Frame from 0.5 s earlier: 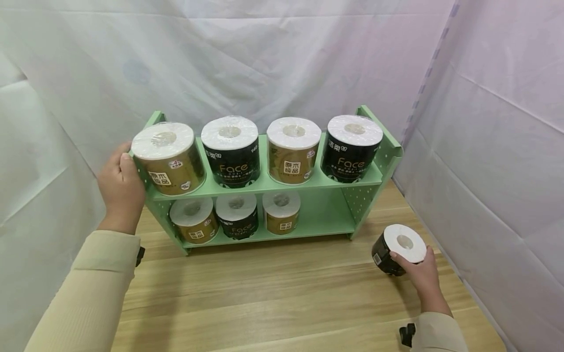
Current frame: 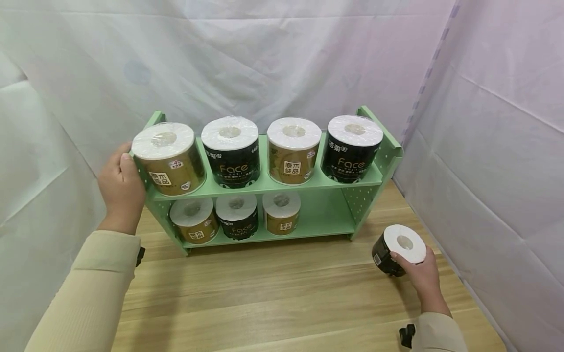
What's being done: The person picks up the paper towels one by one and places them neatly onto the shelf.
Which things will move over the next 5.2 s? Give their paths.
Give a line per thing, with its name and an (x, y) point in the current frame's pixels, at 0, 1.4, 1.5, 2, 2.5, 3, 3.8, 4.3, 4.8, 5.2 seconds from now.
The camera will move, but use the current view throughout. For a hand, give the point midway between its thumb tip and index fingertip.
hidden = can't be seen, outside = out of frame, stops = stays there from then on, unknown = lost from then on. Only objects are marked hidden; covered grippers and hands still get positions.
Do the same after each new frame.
black-wrapped paper roll: (398, 249) (396, 251) (395, 251) (392, 253) (385, 254) (380, 253) (368, 250) (357, 245) (354, 240) (352, 239)
right hand: (408, 251) (405, 253) (404, 253) (401, 254) (394, 253) (389, 252) (376, 249) (366, 243) (361, 238) (359, 238)

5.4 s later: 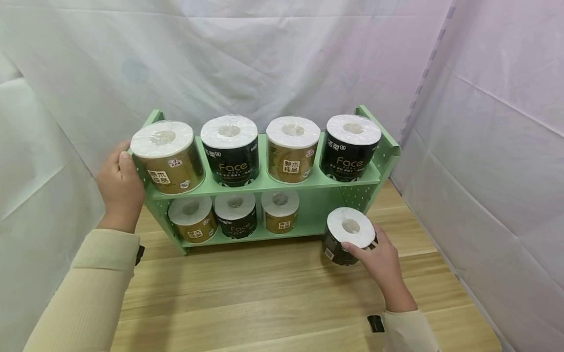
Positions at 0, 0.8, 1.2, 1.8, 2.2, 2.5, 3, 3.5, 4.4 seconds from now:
black-wrapped paper roll: (348, 236) (342, 223) (338, 218) (335, 213) (333, 211) stops
right hand: (357, 233) (347, 222) (344, 217) (340, 210) (338, 204) (338, 201) stops

